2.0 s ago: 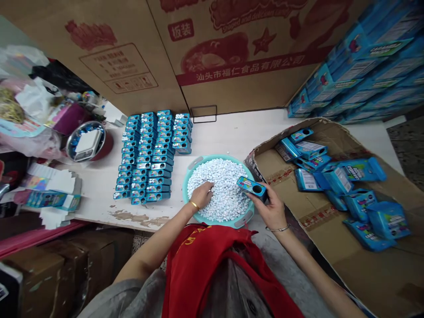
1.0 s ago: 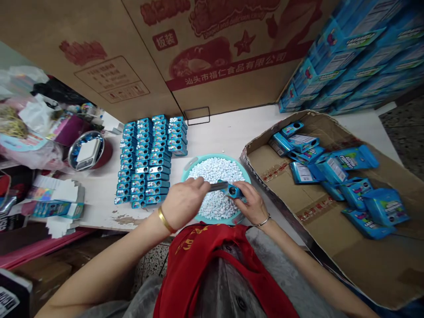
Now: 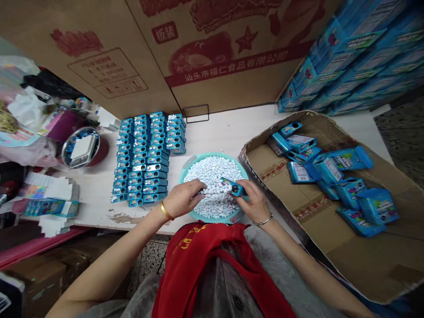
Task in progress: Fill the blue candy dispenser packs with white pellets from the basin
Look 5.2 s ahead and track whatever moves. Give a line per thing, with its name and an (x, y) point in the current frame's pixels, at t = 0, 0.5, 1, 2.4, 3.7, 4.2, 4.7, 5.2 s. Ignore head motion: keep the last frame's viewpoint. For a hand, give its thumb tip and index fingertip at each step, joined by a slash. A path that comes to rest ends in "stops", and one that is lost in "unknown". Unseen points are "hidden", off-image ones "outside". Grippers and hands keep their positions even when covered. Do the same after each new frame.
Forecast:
metal scoop: (211, 191) (218, 184) (210, 187) (224, 172) (192, 205) (206, 193) (203, 190) (214, 190)
blue candy dispenser pack: (233, 186) (231, 189) (246, 184) (221, 180) (173, 154) stops
blue candy dispenser pack: (280, 143) (280, 143) (280, 143) (280, 143) (266, 191) (254, 205) (244, 189) (229, 190)
left hand: (205, 196)/(206, 191) (202, 190)/(203, 189) (209, 190)/(212, 186) (219, 185)/(216, 176) (184, 211)/(187, 209) (208, 194)/(210, 191) (201, 195)/(202, 190) (207, 196)/(209, 193)
right hand: (238, 194)/(235, 183) (235, 196)/(232, 184) (245, 191)/(249, 181) (231, 183)/(233, 165) (288, 183)/(257, 173) (255, 198)/(253, 186) (243, 196)/(249, 184) (235, 196)/(230, 188)

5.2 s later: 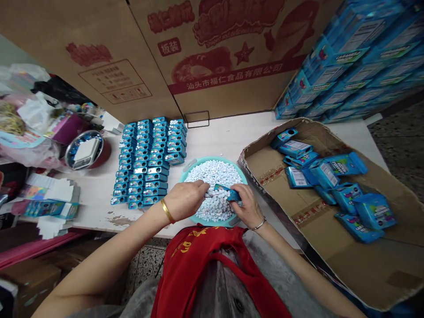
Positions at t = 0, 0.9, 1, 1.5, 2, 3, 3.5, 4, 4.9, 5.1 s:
metal scoop: (213, 192) (208, 187) (206, 190) (208, 191) (218, 191) (207, 192) (221, 188) (208, 194) (220, 196) (221, 194)
blue candy dispenser pack: (227, 193) (230, 187) (231, 186) (232, 188) (225, 191) (233, 186) (226, 189) (242, 182) (226, 194) (228, 194)

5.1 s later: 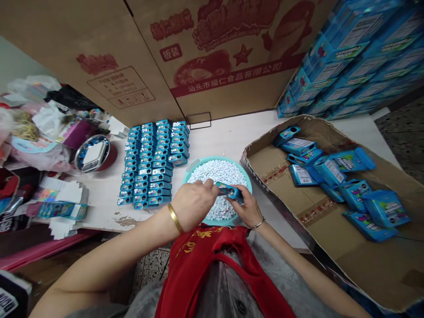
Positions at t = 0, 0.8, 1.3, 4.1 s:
metal scoop: (223, 191) (173, 154) (184, 155) (245, 312)
blue candy dispenser pack: (229, 192) (174, 160) hidden hidden
left hand: (208, 194)/(209, 194) (173, 165)/(170, 158) (185, 167)/(179, 161) (236, 314)/(234, 314)
right hand: (230, 198)/(231, 187) (266, 204)/(264, 198) (382, 288)/(370, 277) outside

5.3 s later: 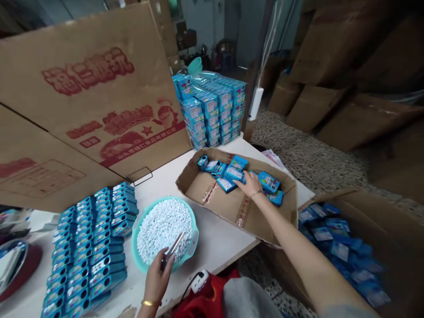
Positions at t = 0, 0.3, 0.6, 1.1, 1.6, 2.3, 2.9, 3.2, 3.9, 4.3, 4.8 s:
metal scoop: (175, 246) (174, 249) (171, 241) (157, 272) (156, 260) (154, 242) (158, 228) (146, 246) (162, 236) (160, 232) (156, 251)
blue candy dispenser pack: (235, 175) (227, 178) (222, 188) (201, 232) (182, 240) (188, 223) (182, 227) (188, 223) (195, 217) (185, 227) (196, 220)
left hand: (173, 256)/(169, 250) (174, 260)/(172, 260) (168, 254)/(169, 250) (150, 288)/(155, 283) (170, 248)/(171, 243) (149, 251)/(152, 243) (148, 238)/(153, 239) (138, 258)/(142, 253) (155, 247)/(156, 241) (149, 241)/(152, 241) (147, 262)/(152, 259)
right hand: (234, 179)/(241, 172) (227, 181)/(225, 170) (216, 192)/(217, 181) (186, 223)/(188, 217) (163, 233)/(167, 230) (181, 228)/(175, 220) (179, 231)/(168, 224) (181, 227)/(173, 219) (184, 223)/(181, 214) (178, 231)/(169, 223) (182, 227)/(180, 216)

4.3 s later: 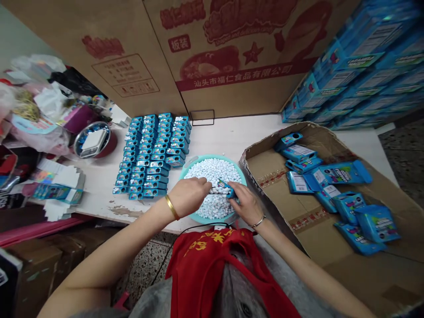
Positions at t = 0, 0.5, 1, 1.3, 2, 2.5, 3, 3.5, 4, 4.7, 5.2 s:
metal scoop: (219, 190) (196, 193) (209, 191) (211, 189) (192, 183) (207, 187) (216, 188) (220, 189) (202, 192) (213, 192) (208, 189)
blue candy dispenser pack: (227, 188) (241, 189) (244, 186) (231, 188) (232, 188) (243, 186) (230, 188) (226, 189) (234, 187) (223, 190) (204, 191)
left hand: (206, 193)/(207, 193) (187, 197)/(190, 197) (202, 196)/(203, 191) (202, 195)/(205, 190) (183, 186)/(186, 186) (204, 192)/(207, 186) (205, 192)/(206, 190) (209, 194)/(208, 195) (197, 197)/(199, 195) (198, 197)/(202, 197) (197, 194)/(201, 185)
right hand: (231, 197)/(225, 183) (239, 196)/(239, 184) (240, 193)/(243, 182) (235, 196)/(231, 182) (237, 197)/(234, 183) (241, 193)/(243, 182) (234, 196)/(230, 183) (231, 198)/(226, 184) (232, 195)/(234, 185) (226, 198)/(222, 186) (205, 197)/(203, 181)

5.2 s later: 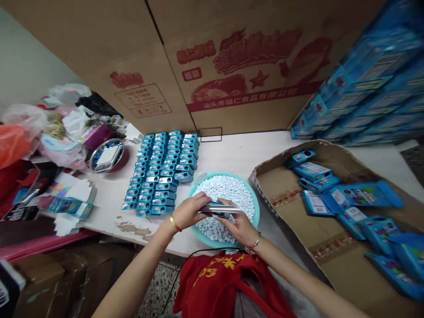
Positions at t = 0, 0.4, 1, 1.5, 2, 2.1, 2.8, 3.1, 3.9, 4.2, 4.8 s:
metal scoop: (222, 208) (180, 173) (226, 155) (238, 159) (272, 182) (273, 197) (210, 228) (223, 209) (228, 207) (237, 207) (216, 203)
blue candy dispenser pack: (217, 210) (178, 180) (183, 181) stops
blue candy dispenser pack: (301, 158) (301, 158) (302, 153) (303, 155) (262, 201) (257, 211) (254, 223) (247, 219) (240, 203) (240, 205) (246, 205)
left hand: (211, 214)/(214, 204) (177, 181)/(175, 176) (221, 161)/(219, 161) (229, 163)/(231, 162) (254, 188)/(255, 187) (253, 205)/(257, 204) (204, 236)/(206, 234) (224, 216)/(225, 209) (218, 211)/(222, 205) (220, 206)/(221, 209) (214, 210)/(218, 206)
right hand: (219, 218)/(217, 201) (285, 165)/(285, 166) (296, 151)/(319, 149) (290, 155)/(312, 146) (252, 203)/(266, 180) (246, 218)/(256, 192) (252, 216)/(256, 209) (246, 212)/(251, 206) (251, 215)/(243, 202) (249, 214)/(243, 202) (248, 198)/(248, 193)

